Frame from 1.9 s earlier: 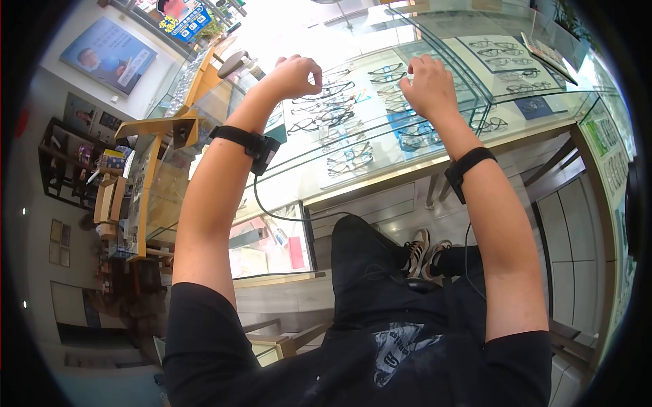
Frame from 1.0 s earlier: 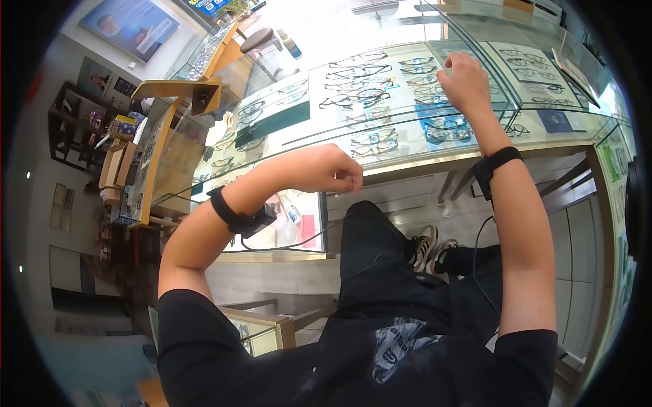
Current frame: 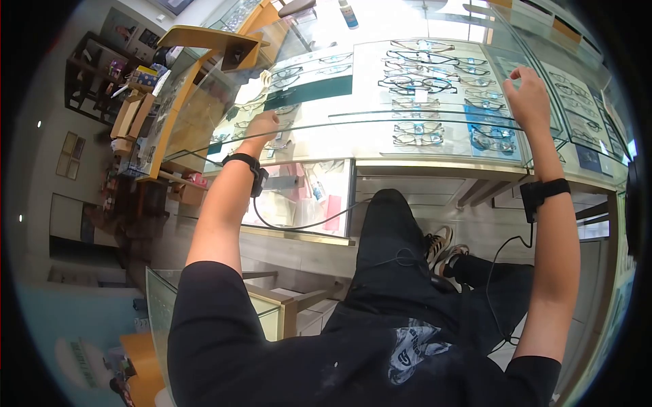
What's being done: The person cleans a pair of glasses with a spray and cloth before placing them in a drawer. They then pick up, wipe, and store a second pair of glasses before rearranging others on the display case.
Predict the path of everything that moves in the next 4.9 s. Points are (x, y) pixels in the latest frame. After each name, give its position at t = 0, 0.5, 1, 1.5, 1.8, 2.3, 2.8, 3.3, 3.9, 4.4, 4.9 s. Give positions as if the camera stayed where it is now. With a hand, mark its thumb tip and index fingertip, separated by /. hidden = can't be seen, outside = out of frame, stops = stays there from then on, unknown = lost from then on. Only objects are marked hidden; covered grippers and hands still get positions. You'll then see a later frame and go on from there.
light thin-framed glasses: (277, 144) (277, 144) (279, 142) (286, 144) (307, 150) (353, 192) (341, 103) (335, 86) (328, 88) stops
left hand: (273, 125)/(276, 122) (263, 147)/(266, 144) (271, 142)/(272, 140) (282, 145)/(280, 142) (300, 155)/(298, 151) (332, 192)/(332, 188) (328, 102)/(324, 99) (327, 84)/(325, 80) (364, 181)/(340, 179) (327, 145)/(317, 151) (275, 115)/(273, 110)

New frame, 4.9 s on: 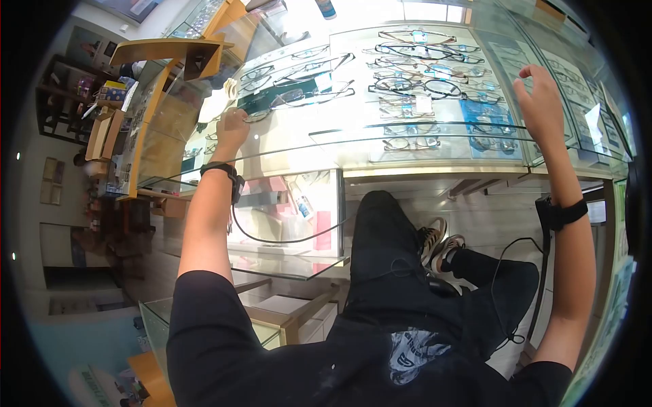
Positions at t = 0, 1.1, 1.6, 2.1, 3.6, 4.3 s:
dark thin-framed glasses: (255, 116) (262, 126) (294, 165) (322, 218) (319, 47) (315, 48)
left hand: (247, 124)/(245, 119) (258, 134)/(256, 132) (288, 168)/(284, 163) (301, 223)/(304, 215) (312, 52)/(309, 46) (300, 52)/(299, 45)

